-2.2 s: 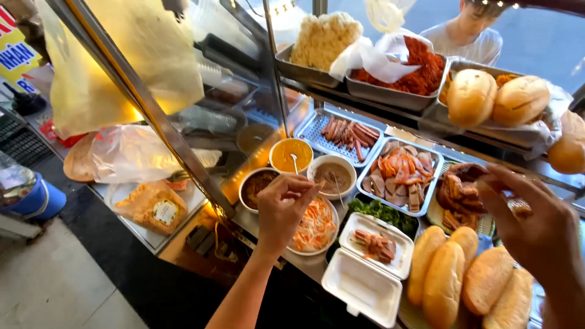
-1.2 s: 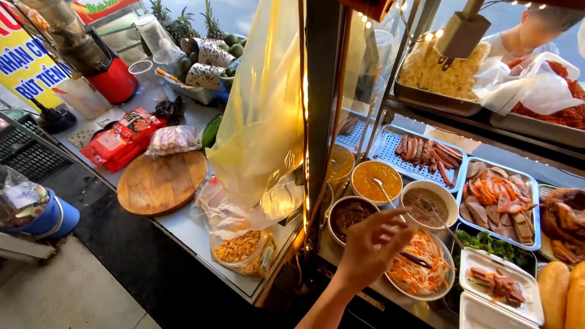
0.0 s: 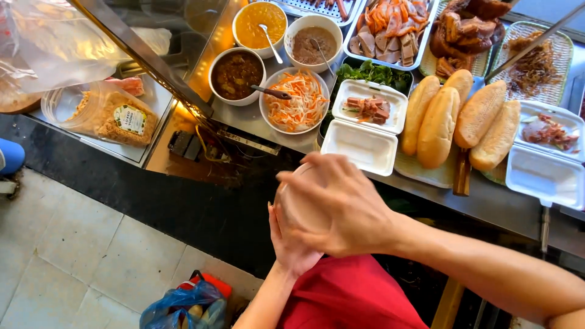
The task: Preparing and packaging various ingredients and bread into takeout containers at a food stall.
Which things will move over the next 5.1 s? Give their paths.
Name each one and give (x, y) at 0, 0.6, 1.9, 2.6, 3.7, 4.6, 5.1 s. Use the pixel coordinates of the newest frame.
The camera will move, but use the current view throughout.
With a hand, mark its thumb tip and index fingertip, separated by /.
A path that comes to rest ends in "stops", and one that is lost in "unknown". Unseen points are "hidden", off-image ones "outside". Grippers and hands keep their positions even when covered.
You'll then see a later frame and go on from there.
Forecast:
clear jar of orange flakes: (297, 203) (256, 210) (500, 245) (526, 196) (518, 179) stops
pink round jar lid: (306, 199) (274, 213) (568, 268) (568, 196) (567, 170) stops
left hand: (265, 206)/(296, 181) (239, 186)/(274, 184) (457, 274)/(456, 195) (481, 222)/(481, 207) (453, 131)/(456, 118) (259, 43)/(269, 40) (265, 26)/(276, 23)
right hand: (298, 236)/(284, 178) (288, 251)/(233, 207) (560, 259)/outside (545, 206)/outside unknown

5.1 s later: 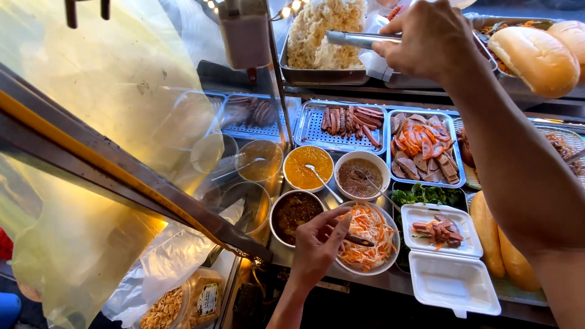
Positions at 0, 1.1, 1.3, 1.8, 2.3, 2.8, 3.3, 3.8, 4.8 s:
metal tongs: (366, 40) (466, 88) (498, 198) (484, 248) (494, 253) (511, 217) (348, 40) (366, 36) outside
clump of pale meat floss: hidden (377, 70) (427, 172) (434, 224) (437, 221) (428, 217) stops
clump of pale meat floss: hidden hidden hidden hidden hidden hidden hidden (332, 43) outside
left hand: (350, 222)/(352, 209) (360, 216)/(362, 208) (372, 215)/(369, 210) (426, 230)/(422, 226) (428, 232)/(421, 224) (428, 238)/(422, 229) (369, 223)/(366, 211) (371, 209)/(369, 199) (506, 232)/(502, 219)
right hand: (375, 51)/(386, 37) (489, 109)/(482, 93) (532, 221)/(527, 202) (513, 272)/(519, 258) (523, 275)/(527, 261) (557, 252)/(555, 229) (358, 51)/(371, 29) (378, 43)/(385, 24) outside

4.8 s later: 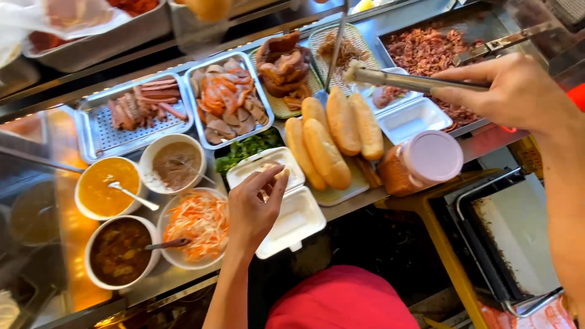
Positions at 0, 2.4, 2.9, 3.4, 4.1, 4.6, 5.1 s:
metal tongs: (416, 82) hidden hidden hidden hidden hidden (470, 84)
labelled jar of fried shallots: hidden outside outside (228, 313) (209, 307) (266, 247) (338, 154)
clump of pale meat floss: (359, 75) hidden hidden hidden (385, 84) stops
left hand: (287, 177)/(284, 165) outside outside outside outside (277, 308)/(176, 263) (358, 202)/(298, 129)

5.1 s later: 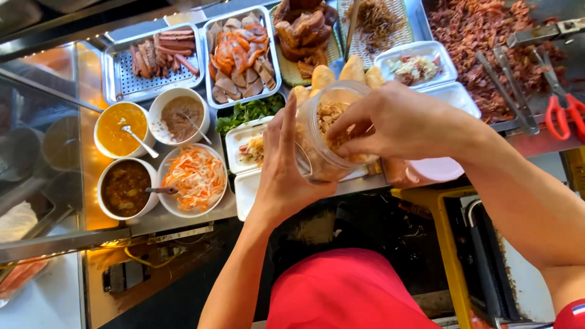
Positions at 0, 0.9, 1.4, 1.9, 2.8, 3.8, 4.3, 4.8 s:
clear jar of orange flakes: (411, 171) (411, 171) (411, 171) (412, 165) (414, 155) (427, 195) (369, 237) (365, 214)
pink round jar lid: (436, 166) (436, 166) (436, 166) (439, 155) (444, 135) (492, 191) (419, 165) (413, 152)
labelled jar of fried shallots: (334, 131) (332, 88) (313, 122) (162, 255) (4, 317) stops
small white plastic spoon: hidden hidden hidden hidden hidden hidden (379, 229) (405, 211)
left hand: (340, 179)/(287, 96) (370, 120)/(312, 34) (345, 159)/(274, 91) (170, 313)/(53, 298) (150, 325)/(113, 321) (384, 181)/(421, 170) (345, 206)/(361, 192) (313, 218)/(342, 191)
right hand: (347, 154)/(333, 137) (418, 67)/(410, 60) (421, 38)/(418, 29) (153, 275)/(132, 275) (405, 154)/(448, 96) (505, 236)/(489, 161) (420, 184)/(421, 153) (442, 213)/(438, 199)

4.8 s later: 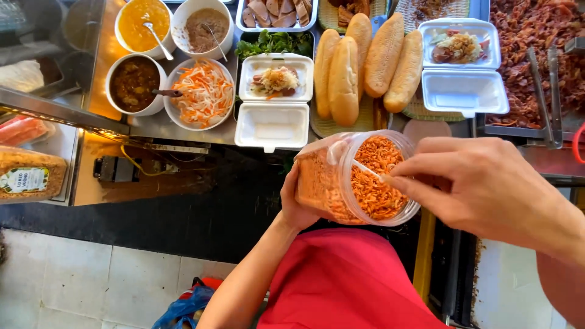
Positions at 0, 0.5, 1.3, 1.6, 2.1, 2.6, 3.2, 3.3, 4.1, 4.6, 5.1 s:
clear jar of orange flakes: (346, 179) (258, 186) (226, 167) (225, 153) (224, 136) (220, 134) (217, 149) (216, 149) (233, 138) (325, 100) (386, 63)
small white plastic spoon: (368, 171) (213, 188) (163, 160) (190, 140) (203, 119) (227, 67) (271, 75) (270, 78) (205, 120) (369, 55) (508, 6)
left hand: (293, 164)/(329, 150) (187, 195)/(220, 171) (158, 183)/(191, 160) (158, 173)/(191, 150) (160, 155)/(194, 132) (159, 155)/(192, 133) (154, 169)/(191, 144) (153, 169)/(189, 145) (164, 145)/(199, 126) (258, 92)/(295, 80) (344, 52)/(364, 47)
right hand: (400, 180)/(402, 169) (224, 200)/(237, 188) (184, 173)/(187, 165) (204, 128)/(218, 131) (211, 107)/(229, 112) (239, 49)/(251, 60) (279, 82)/(287, 83) (280, 87)/(286, 87) (230, 132)/(231, 125) (391, 41)/(398, 54) outside/(545, 6)

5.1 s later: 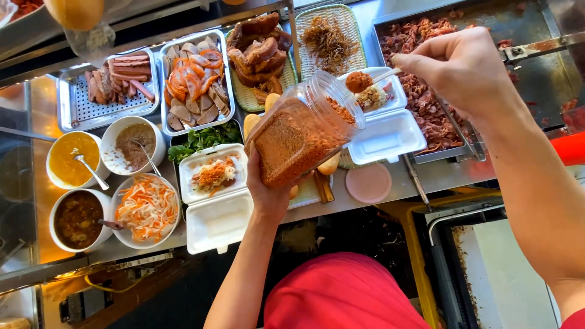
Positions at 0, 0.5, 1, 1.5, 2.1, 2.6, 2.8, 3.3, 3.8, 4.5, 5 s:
clear jar of orange flakes: (302, 131) (293, 143) (288, 148) (289, 173) (265, 207) (298, 239) (299, 246) (207, 297) outside hidden hidden
pink round jar lid: (368, 182) (368, 182) (368, 182) (368, 182) (361, 176) (338, 236) (334, 243) (228, 281) outside hidden hidden
small white plastic spoon: (375, 78) (384, 83) (400, 78) (274, 154) (272, 186) hidden hidden hidden hidden hidden hidden
left hand: (250, 151)/(272, 130) (243, 164)/(269, 140) (240, 170)/(267, 146) (235, 186)/(276, 164) (211, 219)/(258, 201) (247, 229)/(288, 210) (251, 242)/(281, 213) (159, 311)/(168, 253) outside (9, 247)/(33, 229) (65, 226)/(91, 216)
right hand: (401, 60)/(406, 70) (391, 85)/(395, 87) (416, 74)/(415, 83) (295, 159)/(297, 145) (339, 187)/(375, 165) (338, 281)/(324, 204) (332, 290)/(311, 218) outside/(167, 242) outside outside outside

